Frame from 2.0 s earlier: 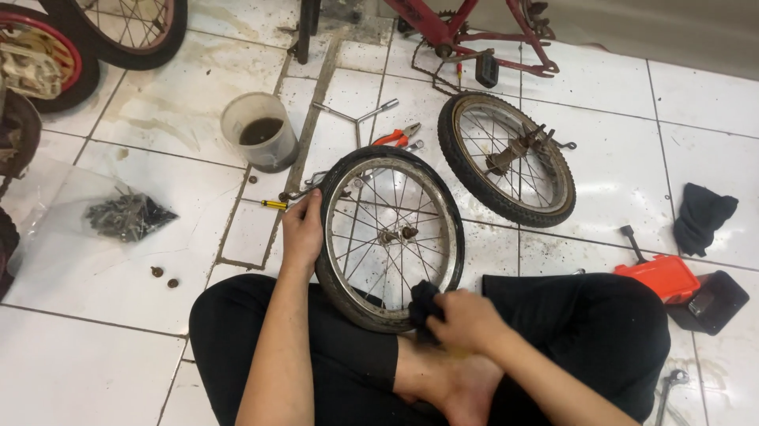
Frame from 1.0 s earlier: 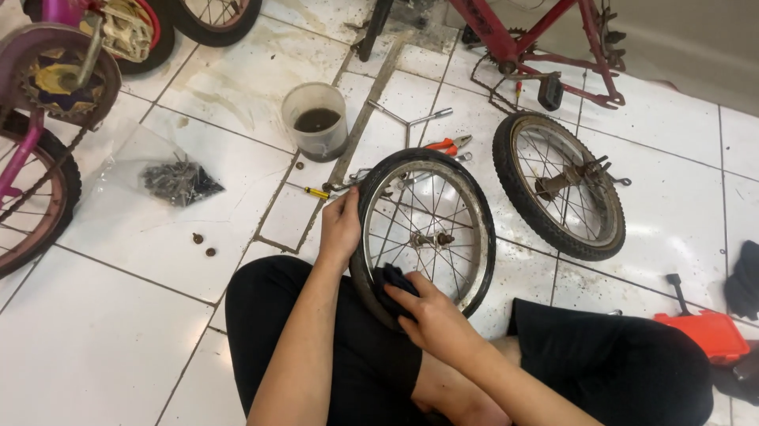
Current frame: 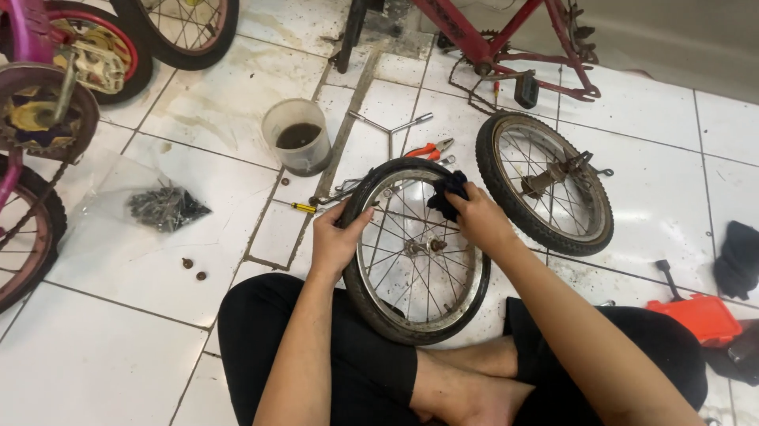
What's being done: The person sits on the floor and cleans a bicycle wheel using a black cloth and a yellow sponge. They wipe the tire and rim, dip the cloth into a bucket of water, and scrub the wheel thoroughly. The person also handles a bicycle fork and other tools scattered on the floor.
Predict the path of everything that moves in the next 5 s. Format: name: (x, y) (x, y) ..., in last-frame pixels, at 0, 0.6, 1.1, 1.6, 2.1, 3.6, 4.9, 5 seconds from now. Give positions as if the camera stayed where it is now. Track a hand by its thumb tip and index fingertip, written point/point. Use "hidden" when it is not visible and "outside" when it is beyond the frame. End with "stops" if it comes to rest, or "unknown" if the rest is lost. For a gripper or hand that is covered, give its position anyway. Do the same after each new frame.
small bicycle wheel with smooth black tire and silver rim: (417, 250) (420, 252) (420, 251) (417, 250) (423, 251) (404, 238) stops
black cleaning cloth: (447, 194) (466, 308) (394, 260) (373, 262) (458, 320) (311, 178) (280, 228) (280, 228)
yellow sponge: hidden hidden (418, 301) hidden hidden (346, 173) (358, 220) (358, 265)
left hand: (377, 209)/(363, 200) (374, 209)/(361, 197) (337, 194)/(360, 198) (339, 195)/(361, 198) (354, 199)/(367, 209) (367, 187)/(370, 191) (344, 193)/(360, 209) (335, 193)/(351, 201)
right hand: (460, 220)/(448, 198) (473, 329)/(472, 308) (406, 261)/(402, 239) (368, 291)/(356, 258) (467, 333)/(444, 317) (309, 176)/(296, 167) (362, 237)/(351, 226) (367, 283)/(352, 268)

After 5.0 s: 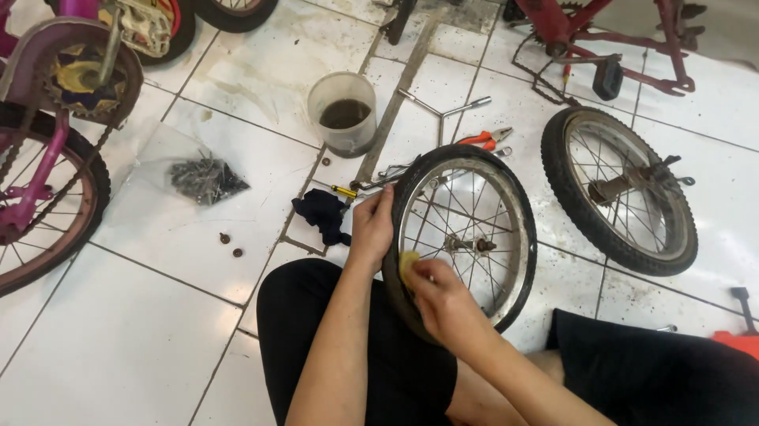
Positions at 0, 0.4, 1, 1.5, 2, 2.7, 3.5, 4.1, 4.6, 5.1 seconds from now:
small bicycle wheel with smooth black tire and silver rim: (460, 245) (466, 248) (470, 249) (467, 251) (469, 248) (467, 248) (460, 245) (462, 248) (464, 254) (486, 254)
yellow sponge: (409, 267) (413, 253) (440, 309) (510, 266) (468, 168) (531, 257) (495, 310) (507, 302) (499, 323) (500, 331)
left hand: (388, 186)/(404, 195) (397, 185)/(404, 206) (399, 184)/(397, 217) (411, 189)/(407, 187) (423, 200)/(409, 180) (420, 203)/(405, 182) (411, 195)/(400, 180) (413, 194)/(401, 183) (408, 202)/(400, 193) (434, 198)/(417, 184)
right hand: (418, 288)/(403, 270) (412, 271)/(402, 250) (453, 331)/(436, 302) (525, 289)/(509, 267) (475, 184)/(457, 175) (537, 272)/(525, 267) (494, 317)/(479, 302) (517, 320)/(506, 317) (504, 340)/(487, 316) (500, 336)/(492, 327)

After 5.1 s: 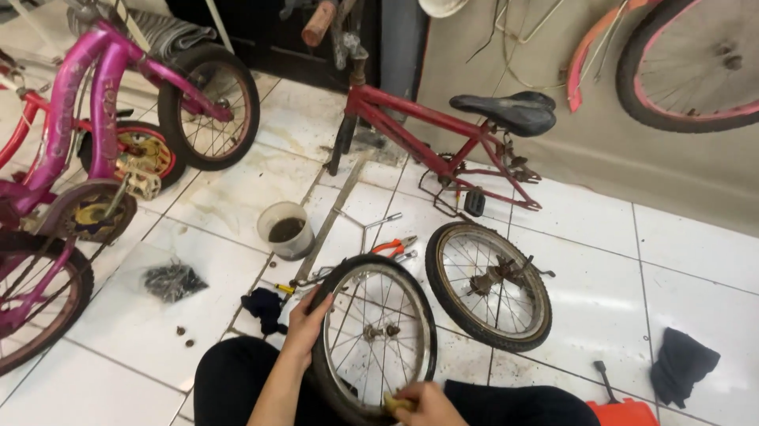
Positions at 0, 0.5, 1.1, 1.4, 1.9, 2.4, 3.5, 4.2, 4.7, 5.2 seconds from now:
small bicycle wheel with smooth black tire and silver rim: (374, 337) (390, 340) (385, 340) (383, 345) (370, 341) (380, 344) (392, 358) (397, 338) (392, 336) (384, 337)
yellow sponge: (397, 405) (360, 321) (374, 346) (353, 351) outside (407, 351) (428, 401) (472, 323) (420, 333) (320, 364)
left hand: (331, 295)/(326, 284) (347, 288)/(349, 281) (345, 299)/(344, 287) (346, 306)/(343, 294) (345, 308)/(336, 288) (368, 329)/(350, 294) (380, 352)/(356, 307) (369, 308)/(357, 292) (370, 305)/(363, 305) (354, 299)/(349, 311)
right hand: (395, 409)/(393, 402) (356, 335)/(355, 315) (376, 357)/(376, 327) (353, 361)/(345, 342) outside/(389, 420) (411, 361)/(404, 347) (432, 412)/(430, 390) (474, 326)/(474, 310) (418, 336)/(428, 317) (318, 368)/(315, 356)

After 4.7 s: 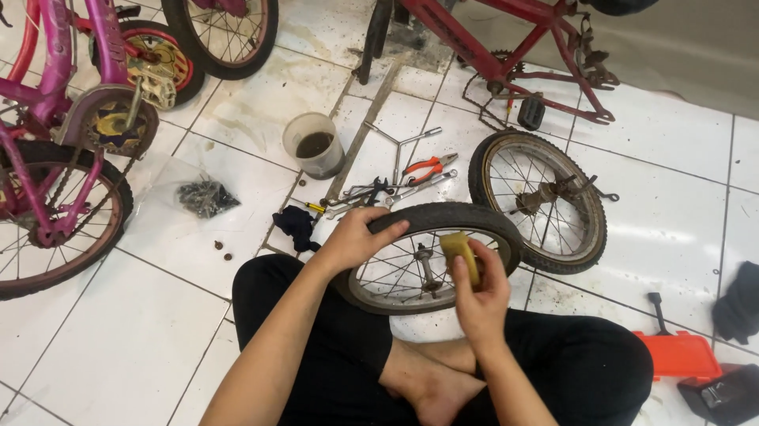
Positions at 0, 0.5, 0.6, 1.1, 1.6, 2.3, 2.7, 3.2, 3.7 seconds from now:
small bicycle wheel with smooth black tire and silver rim: (427, 258) (419, 258) (416, 259) (410, 259) (390, 260) (390, 249) stops
yellow sponge: (459, 256) (351, 282) (345, 292) (406, 278) (401, 242) (343, 253) (365, 212) (352, 296) (342, 237)
left hand: (404, 225)/(396, 224) (387, 218)/(381, 230) (389, 220)/(383, 232) (397, 241)/(375, 239) (370, 207)/(364, 222) (331, 209)/(339, 200) (334, 206)/(347, 195) (331, 213)/(344, 211) (334, 213)/(346, 201)
right hand: (457, 259)/(469, 239) (349, 286)/(346, 274) (344, 301)/(339, 288) (407, 281)/(408, 264) (394, 242)/(397, 220) (341, 260)/(333, 247) (361, 218)/(366, 197) (347, 303)/(344, 293) (340, 246)/(338, 225)

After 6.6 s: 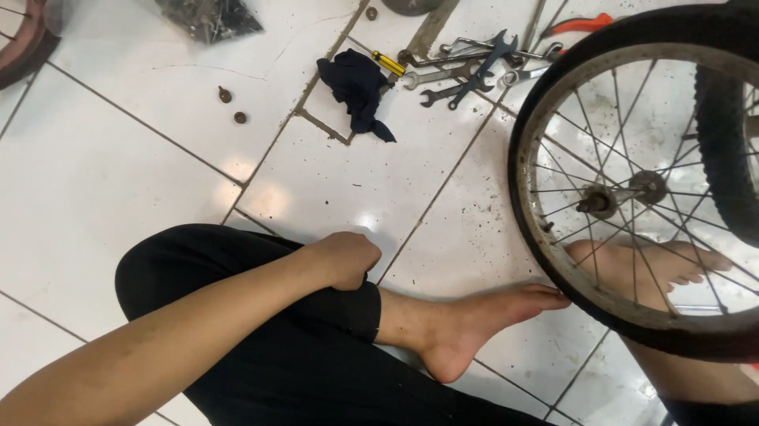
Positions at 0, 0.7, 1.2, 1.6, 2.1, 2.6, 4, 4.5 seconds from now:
small bicycle wheel with smooth black tire and silver rim: hidden (638, 202) (583, 206) (597, 201) (572, 212) (549, 266) (470, 221) (441, 198)
yellow sponge: hidden (717, 224) (673, 204) (675, 204) (641, 208) hidden (519, 162) (454, 319)
left hand: (353, 274)/(357, 275) (530, 257)/(504, 232) (511, 243)/(505, 218) (514, 233)/(510, 209) (479, 227)/(493, 207) (693, 286)/(667, 147) (462, 163)/(460, 42) (394, 146)/(404, 37)

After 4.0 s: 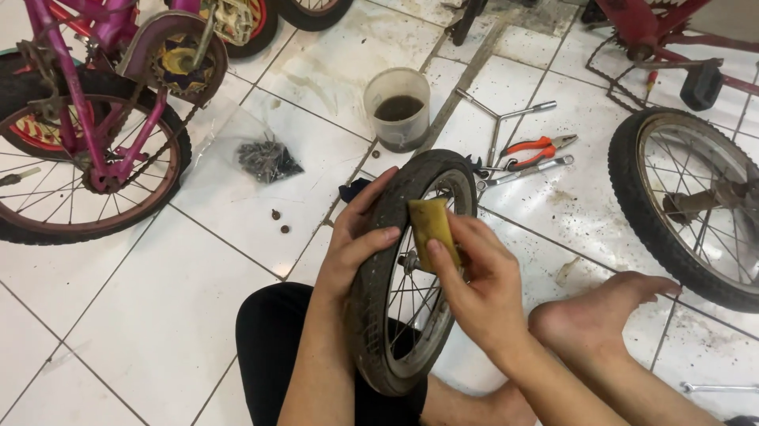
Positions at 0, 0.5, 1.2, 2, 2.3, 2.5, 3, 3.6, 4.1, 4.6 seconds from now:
small bicycle wheel with smooth black tire and silver rim: (412, 272) (398, 261) (404, 256) (416, 257) (419, 261) (420, 263) (413, 270) (422, 273) (426, 276) (441, 289)
yellow sponge: (433, 232) (416, 351) (464, 329) (455, 209) (470, 236) (468, 199) (471, 197) (479, 219) (477, 272) (470, 353)
left hand: (395, 234)/(394, 171) (359, 228)/(370, 171) (368, 227)/(376, 170) (388, 238)/(393, 173) (392, 240)/(398, 174) (398, 239)/(403, 173) (382, 236)/(381, 175) (403, 255)/(406, 180) (405, 250)/(403, 182) (434, 263)/(428, 196)
right hand: (434, 249)/(435, 221) (417, 362)/(404, 348) (475, 340)/(459, 319) (459, 227)/(452, 208) (473, 242)/(459, 227) (466, 211)/(467, 190) (479, 214)/(466, 196) (481, 232)/(476, 216) (474, 292)/(472, 269) (471, 366)/(473, 371)

